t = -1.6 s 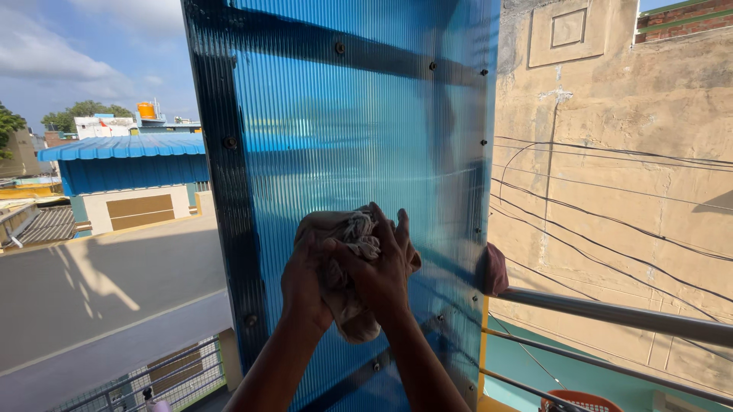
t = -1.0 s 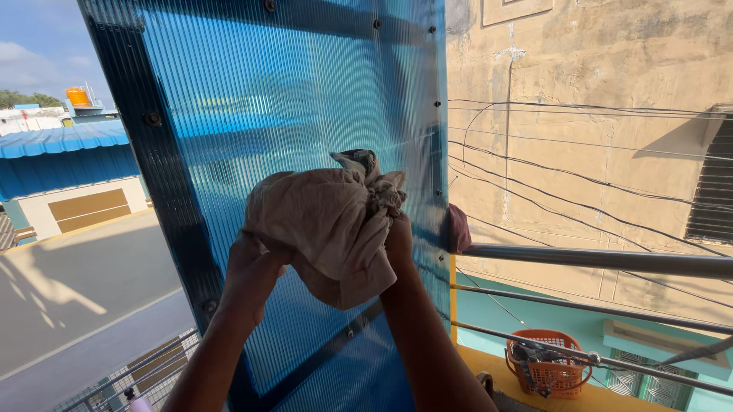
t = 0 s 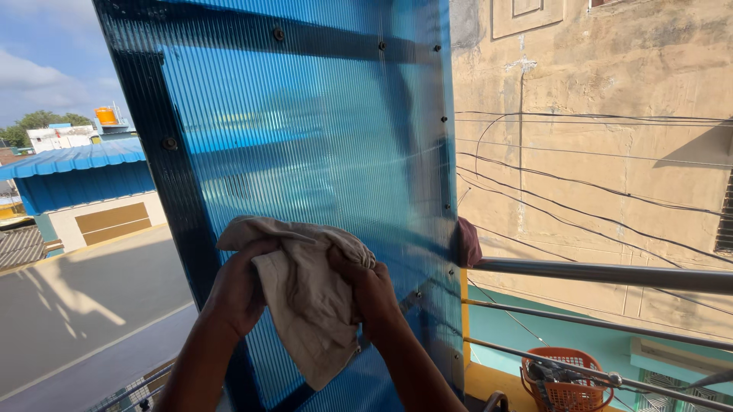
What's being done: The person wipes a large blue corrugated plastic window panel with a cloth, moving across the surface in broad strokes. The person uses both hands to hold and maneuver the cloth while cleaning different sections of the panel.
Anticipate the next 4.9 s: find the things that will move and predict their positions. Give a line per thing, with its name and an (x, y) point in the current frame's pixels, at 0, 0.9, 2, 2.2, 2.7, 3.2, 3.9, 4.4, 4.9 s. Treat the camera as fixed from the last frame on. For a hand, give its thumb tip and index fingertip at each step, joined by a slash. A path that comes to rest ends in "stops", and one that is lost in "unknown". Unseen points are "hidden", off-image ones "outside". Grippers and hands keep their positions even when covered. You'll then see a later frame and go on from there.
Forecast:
beige cleaning cloth: (307, 288) (317, 225) (429, 231) (440, 280) (419, 111) (462, 272) (440, 284) (359, 169) (291, 207)
left hand: (270, 240)/(284, 243) (331, 230)/(314, 207) (353, 160)/(356, 115) (363, 159)/(367, 115) (383, 156)/(391, 117) (385, 158)/(395, 132) (375, 144)/(368, 138) (276, 200)/(282, 162) (291, 185)/(290, 165)
right hand: (335, 253)/(328, 255) (320, 218)/(323, 200) (430, 229)/(434, 216) (439, 264)/(446, 255) (412, 123)/(409, 102) (460, 269)/(465, 254) (441, 273)/(450, 272) (356, 185)/(359, 164) (270, 220)/(267, 197)

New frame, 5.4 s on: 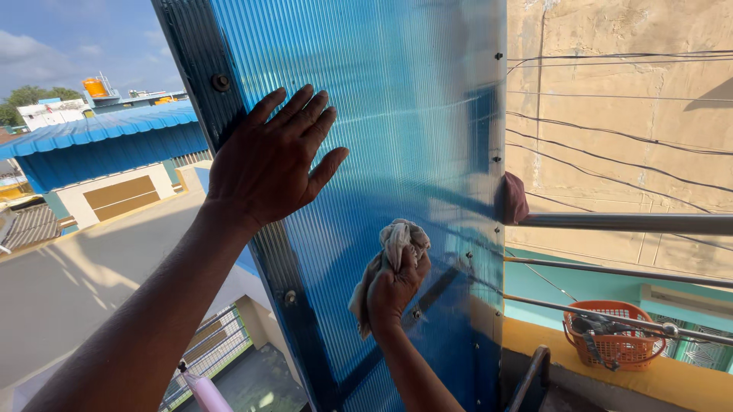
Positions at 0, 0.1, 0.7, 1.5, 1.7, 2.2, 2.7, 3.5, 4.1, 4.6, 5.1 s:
beige cleaning cloth: (392, 259) (328, 217) (381, 185) (344, 105) (311, 77) (338, 155) (291, 221) (285, 364) (290, 334) (239, 98) (318, 311)
left hand: (344, 155)/(327, 112) (329, 155)/(317, 111) (314, 138)/(322, 108) (266, 100)/(252, 126) (228, 37)/(224, 57) (235, 172)/(198, 125) (183, 266)/(150, 196) outside/(191, 325) (274, 365)/(200, 337) (276, 339)/(208, 303) (336, 324)/(244, 328)
right hand: (392, 259)/(400, 234) (332, 229)/(326, 202) (381, 197)/(378, 168) (350, 126)/(342, 92) (328, 59)/(319, 36) (336, 171)/(330, 145) (309, 254)/(279, 249) (312, 387)/(290, 401) (307, 363)/(290, 364) (239, 122)/(234, 85) (323, 283)/(280, 286)

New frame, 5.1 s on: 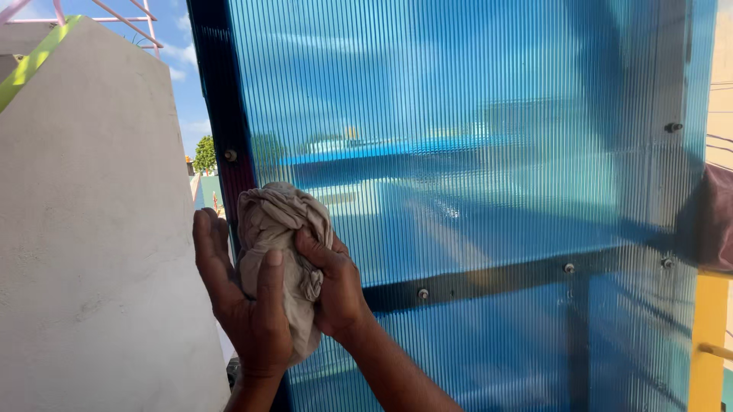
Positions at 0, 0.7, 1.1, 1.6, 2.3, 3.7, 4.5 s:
beige cleaning cloth: (284, 250) (314, 270) (263, 201) (362, 239) (413, 261) (461, 230) (484, 125)
left hand: (267, 254)/(202, 218) (329, 268)/(281, 219) (271, 210)/(248, 163) (381, 274)/(398, 252) (416, 288)/(432, 269) (465, 248)/(486, 234) (505, 163)/(511, 152)
right hand: (308, 232)/(280, 222) (321, 252)/(308, 241) (379, 193)/(381, 159) (445, 171)/(454, 132) (463, 177)/(481, 142) (560, 208)/(556, 176) (585, 216)/(578, 189)

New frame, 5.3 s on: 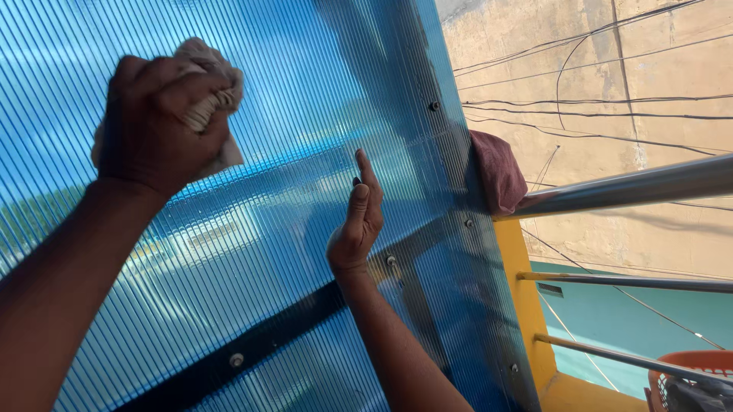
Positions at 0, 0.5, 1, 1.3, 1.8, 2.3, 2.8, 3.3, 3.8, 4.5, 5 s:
beige cleaning cloth: (200, 105) (255, 175) (275, 279) (253, 128) (206, 83) (204, 216) (182, 328) (171, 401) outside (85, 403) (104, 366)
left hand: (224, 119)/(223, 95) (274, 188)/(288, 166) (269, 302)/(298, 281) (250, 159)/(257, 135) (258, 175)/(273, 151) (238, 242)/(254, 206) (200, 281)/(223, 256) outside/(186, 385) (33, 336)/(26, 308) outside/(105, 384) (100, 387)/(90, 338)
right hand: (367, 189)/(362, 156) (346, 188)/(338, 161) (367, 178)/(361, 150) (385, 178)/(377, 151) (366, 168)/(358, 141) (266, 223)/(269, 186) (212, 220)/(212, 187) (202, 224)/(198, 189) (181, 235)/(176, 199) (162, 302)/(169, 251) (60, 397)/(112, 328)

